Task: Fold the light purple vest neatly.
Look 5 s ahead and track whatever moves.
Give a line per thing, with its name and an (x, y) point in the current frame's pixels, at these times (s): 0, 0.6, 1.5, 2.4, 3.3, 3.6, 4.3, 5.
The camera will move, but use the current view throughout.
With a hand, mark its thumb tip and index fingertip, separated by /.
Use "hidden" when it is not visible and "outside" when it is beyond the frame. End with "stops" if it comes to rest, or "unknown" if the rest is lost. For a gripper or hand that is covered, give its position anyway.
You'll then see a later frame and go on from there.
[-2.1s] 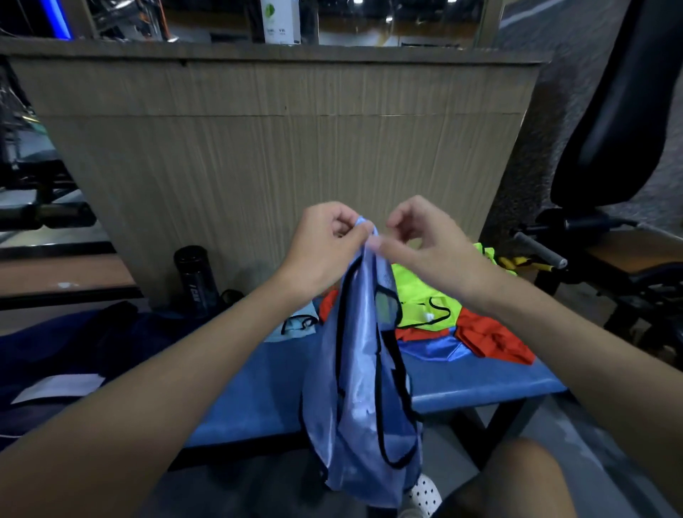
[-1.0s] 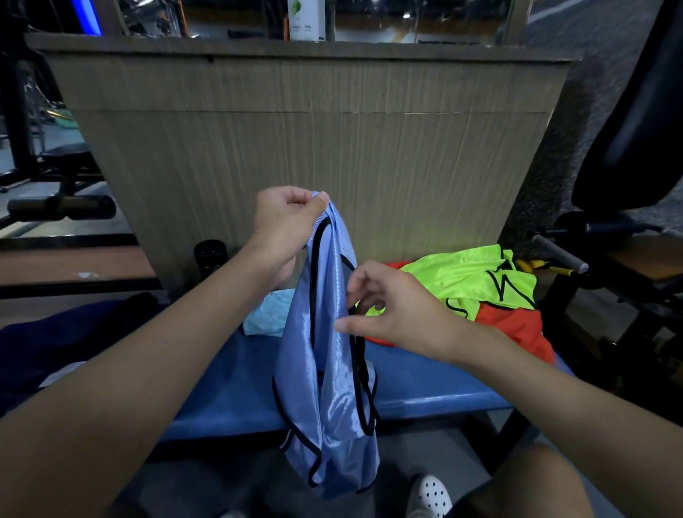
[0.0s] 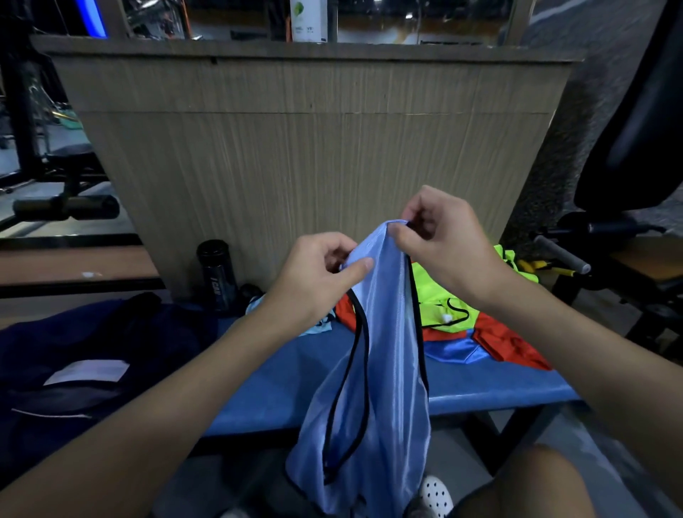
light purple vest with black trim: (374, 385) (382, 368) (365, 382) (380, 378) (366, 398) (358, 385) (370, 381) (375, 381)
left hand: (369, 260)/(365, 263) (362, 256)/(365, 252) (368, 250)/(342, 234) (371, 277)/(378, 289) (353, 284)/(363, 280) (339, 300)/(340, 298) (364, 265)/(350, 263) (365, 245)/(357, 263)
right hand: (391, 225)/(405, 230) (421, 216)/(419, 227) (378, 243)/(383, 253) (366, 273)/(374, 244) (357, 319)/(361, 285) (387, 266)/(383, 268) (361, 292)/(359, 268) (364, 283)/(369, 255)

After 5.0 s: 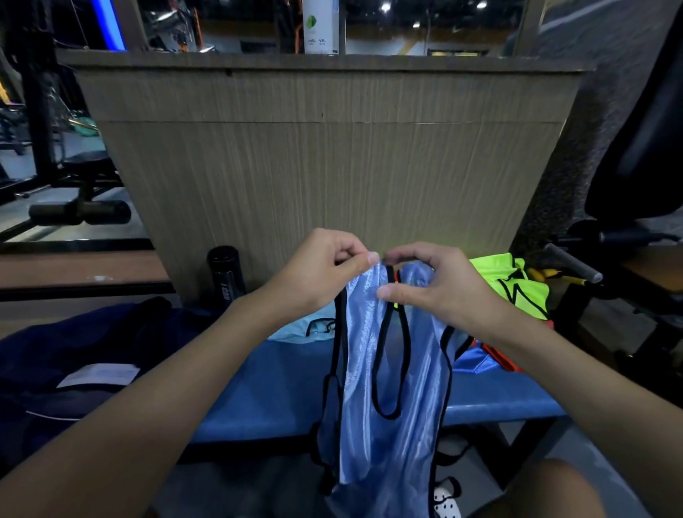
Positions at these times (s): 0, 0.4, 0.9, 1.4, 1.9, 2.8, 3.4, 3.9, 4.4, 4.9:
light purple vest with black trim: (386, 390) (380, 385) (398, 379) (384, 376) (380, 386) (392, 380) (403, 375) (406, 380) (417, 366) (417, 374)
left hand: (376, 254)/(368, 271) (363, 255)/(354, 274) (357, 264)/(361, 255) (354, 256)/(377, 260) (397, 279)/(401, 272) (395, 267)/(389, 280) (369, 275)/(370, 277) (364, 270)/(363, 250) (369, 241)/(351, 212) (400, 250)/(376, 214)
right hand: (376, 292)/(381, 263) (393, 267)/(402, 274) (412, 256)/(425, 268) (425, 267)/(424, 263) (422, 282)/(396, 261) (409, 266)/(418, 276) (423, 282)/(433, 283) (419, 281)/(422, 273) (434, 250)/(433, 258) (422, 266)/(420, 248)

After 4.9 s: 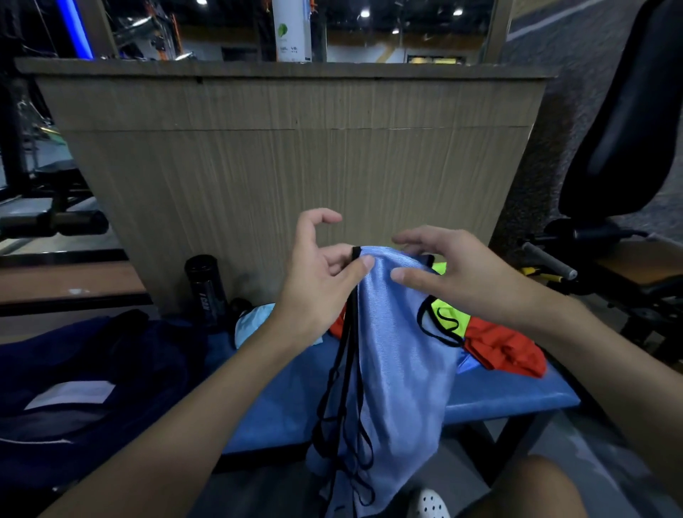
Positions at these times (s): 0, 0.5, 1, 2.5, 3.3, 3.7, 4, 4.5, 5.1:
light purple vest with black trim: (390, 379) (385, 380) (409, 382) (414, 320) (402, 335) (397, 333) (374, 338) (356, 335) (363, 339)
left hand: (370, 256)/(345, 221) (371, 271)/(351, 241) (377, 301)/(366, 336) (416, 277)/(403, 283) (402, 290)/(400, 294) (292, 342)/(294, 339) (273, 367)/(273, 349) (271, 359)/(273, 358) (267, 353)/(268, 344)
right hand: (393, 271)/(391, 253) (387, 265)/(408, 269) (385, 238)/(412, 247) (493, 264)/(500, 278) (451, 298)/(464, 286) (352, 339)/(348, 335) (312, 362)/(304, 348) (299, 366)/(303, 367) (316, 361)/(314, 364)

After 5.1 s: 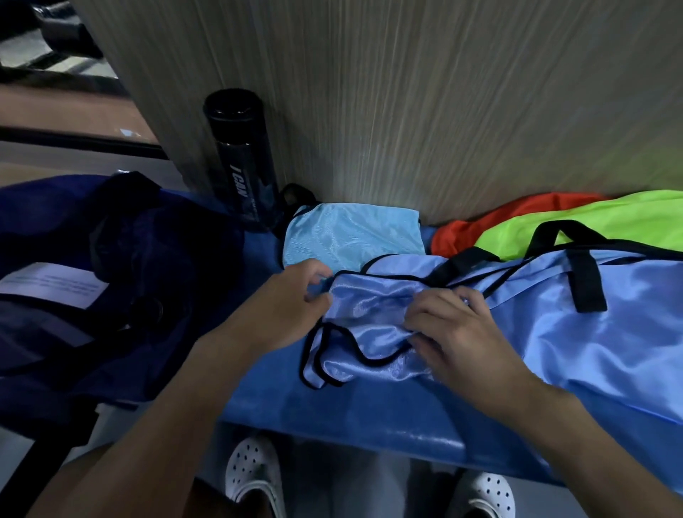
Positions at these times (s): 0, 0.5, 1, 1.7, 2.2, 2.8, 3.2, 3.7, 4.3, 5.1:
light purple vest with black trim: (523, 326) (529, 325) (524, 325) (530, 324) (530, 324) (542, 326) (531, 326) (538, 324) stops
left hand: (331, 295)/(335, 278) (346, 289)/(347, 272) (373, 281)/(357, 286) (389, 292)/(391, 291) (381, 272)/(399, 262) (396, 277)/(402, 274) (373, 262)/(376, 261) (418, 312)/(416, 295) (405, 293)/(409, 272) (386, 267)/(377, 245)
right hand: (415, 334)/(407, 334) (439, 344)/(418, 344) (403, 335)/(409, 350) (406, 304)/(412, 304) (423, 305)/(406, 298) (415, 300)/(432, 291) (394, 359)/(394, 367) (428, 298)/(425, 291) (438, 292)/(421, 283) (431, 312)/(420, 309)

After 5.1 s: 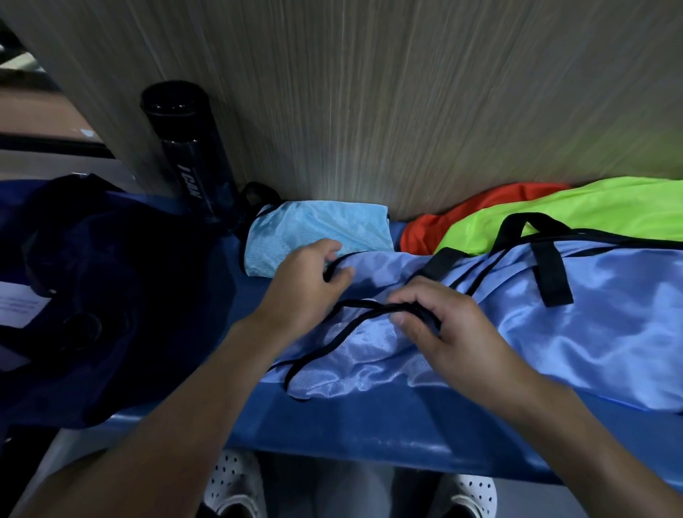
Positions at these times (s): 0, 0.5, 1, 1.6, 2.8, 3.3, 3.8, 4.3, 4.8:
light purple vest with black trim: (502, 320) (513, 316) (457, 327) (425, 363) (411, 356) (430, 358) (419, 362) (411, 375) (412, 377)
left hand: (350, 267)/(341, 244) (326, 241)/(353, 246) (311, 259)/(310, 264) (280, 280)/(289, 275) (302, 326)/(322, 256) (313, 329)/(331, 284) (308, 289)/(312, 268) (283, 294)/(294, 273) (375, 372)/(401, 321)
right hand: (392, 313)/(382, 310) (398, 289)/(386, 282) (321, 257)/(306, 235) (406, 346)/(385, 304) (406, 296)/(403, 283) (375, 328)/(388, 306) (411, 309)/(402, 280) (387, 302)/(381, 281) (448, 366)/(447, 357)

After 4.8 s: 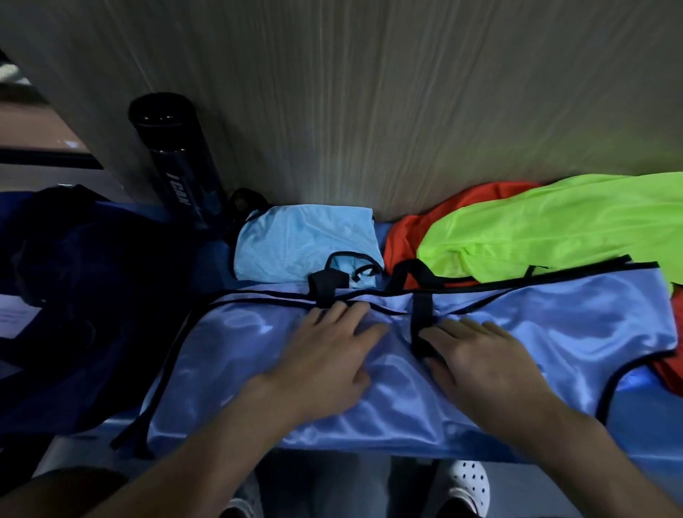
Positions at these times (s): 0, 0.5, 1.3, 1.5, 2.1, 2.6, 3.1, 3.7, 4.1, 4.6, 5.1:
light purple vest with black trim: (400, 368) (406, 362) (422, 369) (433, 359) (495, 368) (502, 366) (485, 369) (423, 383) (401, 376) (398, 377) (371, 377)
left hand: (365, 366)/(388, 317) (390, 335)/(401, 338) (437, 310)/(451, 279) (557, 286)/(552, 267) (665, 280)/(652, 243) (679, 285)/(671, 274) (602, 279)/(617, 280) (485, 300)/(493, 286) (512, 294)/(499, 304) (520, 313)/(525, 285) (420, 292)/(437, 289)
right hand: (434, 356)/(432, 348) (442, 306)/(433, 299) (509, 305)/(491, 291) (629, 296)/(635, 273) (669, 322)/outside (662, 329)/(667, 329) (640, 343)/(652, 337) (567, 368)/(562, 363) (548, 376)/(569, 397) (538, 387)/(551, 369) (531, 360)/(537, 348)

